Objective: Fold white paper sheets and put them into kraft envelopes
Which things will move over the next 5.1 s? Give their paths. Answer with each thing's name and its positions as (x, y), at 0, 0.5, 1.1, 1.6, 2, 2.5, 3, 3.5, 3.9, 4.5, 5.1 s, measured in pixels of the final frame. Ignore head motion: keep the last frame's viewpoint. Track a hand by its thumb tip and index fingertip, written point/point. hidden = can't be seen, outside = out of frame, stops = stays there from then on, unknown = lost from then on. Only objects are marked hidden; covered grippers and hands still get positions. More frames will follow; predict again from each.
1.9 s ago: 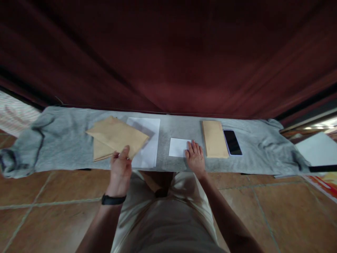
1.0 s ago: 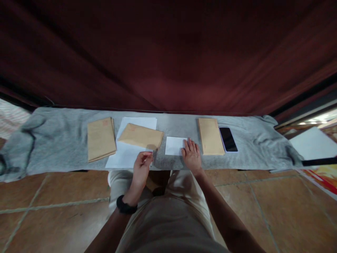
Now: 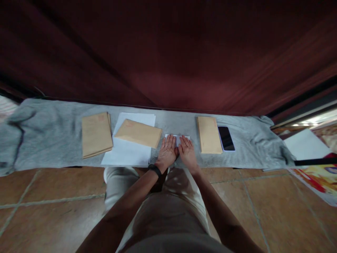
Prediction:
kraft envelope: (138, 133) (138, 133) (138, 133) (138, 133) (138, 133) (138, 133) (136, 134) (139, 133) (146, 140) (151, 158) (152, 161)
left hand: (175, 149)/(175, 138) (175, 149)/(175, 139) (176, 150)/(175, 138) (174, 157)/(169, 145) (164, 161)/(164, 148) (154, 152)/(149, 141) (153, 152)/(146, 140) (152, 152)/(145, 140) (155, 158)/(148, 141) (157, 170)/(161, 149) (156, 171)/(156, 151)
right hand: (180, 146)/(179, 139) (178, 147)/(177, 139) (183, 150)/(185, 140) (184, 150)/(186, 140) (184, 150)/(186, 140) (161, 139)/(161, 140) (160, 140)/(158, 139) (156, 142)/(153, 140) (167, 148)/(162, 146) (174, 161)/(169, 161) (178, 164)/(173, 163)

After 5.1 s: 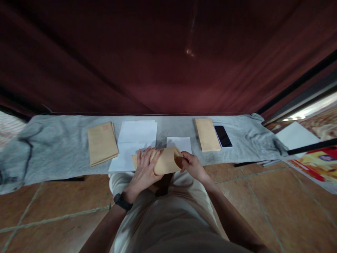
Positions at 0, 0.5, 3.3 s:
kraft envelope: (158, 160) (160, 162) (184, 182)
left hand: (161, 171)/(160, 152) (165, 170)/(166, 152) (178, 179)/(198, 181)

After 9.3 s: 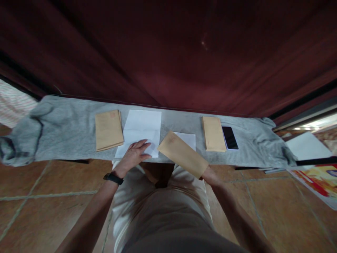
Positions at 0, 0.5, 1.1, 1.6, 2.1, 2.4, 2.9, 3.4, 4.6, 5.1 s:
kraft envelope: hidden (180, 154) (167, 156) (170, 155) (163, 152) (159, 147) (152, 142) (155, 144) (154, 143) (151, 138)
folded white paper: (186, 140) (186, 140) (186, 140) (186, 140) (186, 140) (186, 140) (186, 140) (186, 140) (187, 141) (196, 143)
left hand: (149, 155)/(150, 145) (163, 163)/(167, 141) (168, 167)/(184, 153) (173, 163)/(193, 159) (171, 161)/(187, 150) (164, 154)/(174, 138) (157, 150)/(166, 131) (163, 151)/(172, 134) (161, 152)/(168, 133) (158, 148)/(166, 130)

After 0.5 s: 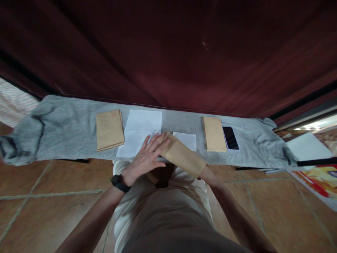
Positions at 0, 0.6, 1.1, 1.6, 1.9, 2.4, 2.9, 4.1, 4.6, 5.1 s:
kraft envelope: (181, 155) (167, 156) (170, 155) (163, 152) (159, 147) (152, 142) (156, 144) (154, 143) (152, 138) (155, 137)
folded white paper: (185, 141) (185, 141) (185, 141) (185, 141) (185, 141) (185, 141) (185, 141) (188, 141) (197, 144) (194, 147)
left hand: (163, 163)/(167, 142) (169, 167)/(184, 153) (174, 163)/(194, 159) (172, 162)/(188, 150) (165, 155)/(175, 138) (158, 150)/(167, 132) (163, 151)/(173, 135) (161, 152)/(168, 133) (158, 148)/(166, 130) (178, 158)/(188, 137)

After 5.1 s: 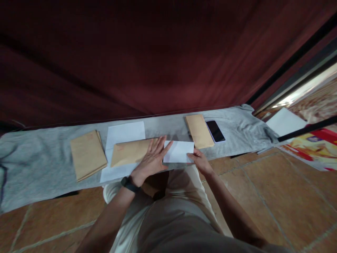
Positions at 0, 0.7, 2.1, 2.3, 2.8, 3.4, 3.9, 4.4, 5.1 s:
kraft envelope: (136, 152) (135, 152) (135, 152) (136, 151) (136, 151) (138, 152) (143, 153) (146, 152) (149, 152)
folded white paper: (179, 152) (182, 156) (171, 148) (171, 148) (170, 147) (168, 149) (169, 151) (168, 150) (168, 147)
left hand: (166, 166)/(170, 142) (174, 158)/(163, 144) (149, 163)/(150, 140) (149, 162)/(151, 139) (151, 159)/(150, 136) (154, 160)/(153, 137) (158, 162)/(159, 140) (161, 162)/(161, 139) (163, 162)/(164, 140)
right hand: (187, 155)/(186, 152) (191, 158)/(189, 155) (178, 150)/(177, 150) (178, 150)/(177, 149) (177, 148)/(176, 149) (173, 147)/(171, 147) (172, 147)/(171, 152) (170, 149)/(168, 153) (167, 152)/(166, 156)

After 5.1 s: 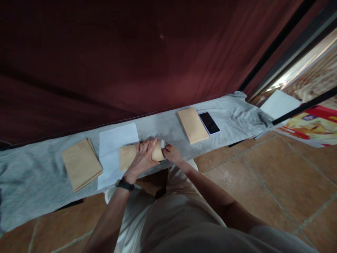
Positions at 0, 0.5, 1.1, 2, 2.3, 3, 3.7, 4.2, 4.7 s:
kraft envelope: (142, 154) (142, 153) (142, 154) (145, 150) (149, 140) (156, 137) (156, 141) stops
left hand: (158, 161)/(156, 139) (158, 161)/(156, 138) (158, 161)/(156, 139) (159, 160)/(158, 141) (154, 157)/(142, 148) (163, 153)/(161, 155) (161, 156)/(157, 157) (157, 145)/(155, 138) (157, 140)/(149, 133)
right hand: (162, 150)/(162, 155) (162, 151)/(161, 154) (164, 152)/(165, 144) (165, 151)/(163, 151) (165, 148)/(164, 147) (166, 150)/(167, 150) (167, 154)/(162, 150) (164, 159)/(160, 153) (163, 159)/(159, 152)

